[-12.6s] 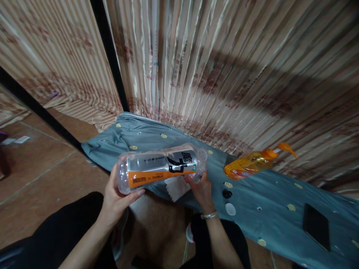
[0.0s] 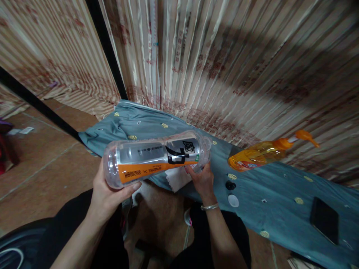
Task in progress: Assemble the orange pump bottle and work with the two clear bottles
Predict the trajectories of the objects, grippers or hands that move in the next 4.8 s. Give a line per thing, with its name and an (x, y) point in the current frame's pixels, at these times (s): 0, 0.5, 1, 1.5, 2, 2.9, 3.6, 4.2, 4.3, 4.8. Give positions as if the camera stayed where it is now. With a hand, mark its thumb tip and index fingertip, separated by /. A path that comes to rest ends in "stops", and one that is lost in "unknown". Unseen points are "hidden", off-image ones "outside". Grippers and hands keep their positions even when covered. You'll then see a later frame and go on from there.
left hand: (141, 182)/(125, 167) (141, 181)/(126, 167) (141, 180)/(127, 161) (144, 181)/(125, 149) (143, 180)/(124, 143) (141, 179)/(123, 151) (141, 180)/(122, 151) (142, 180)/(123, 149) stops

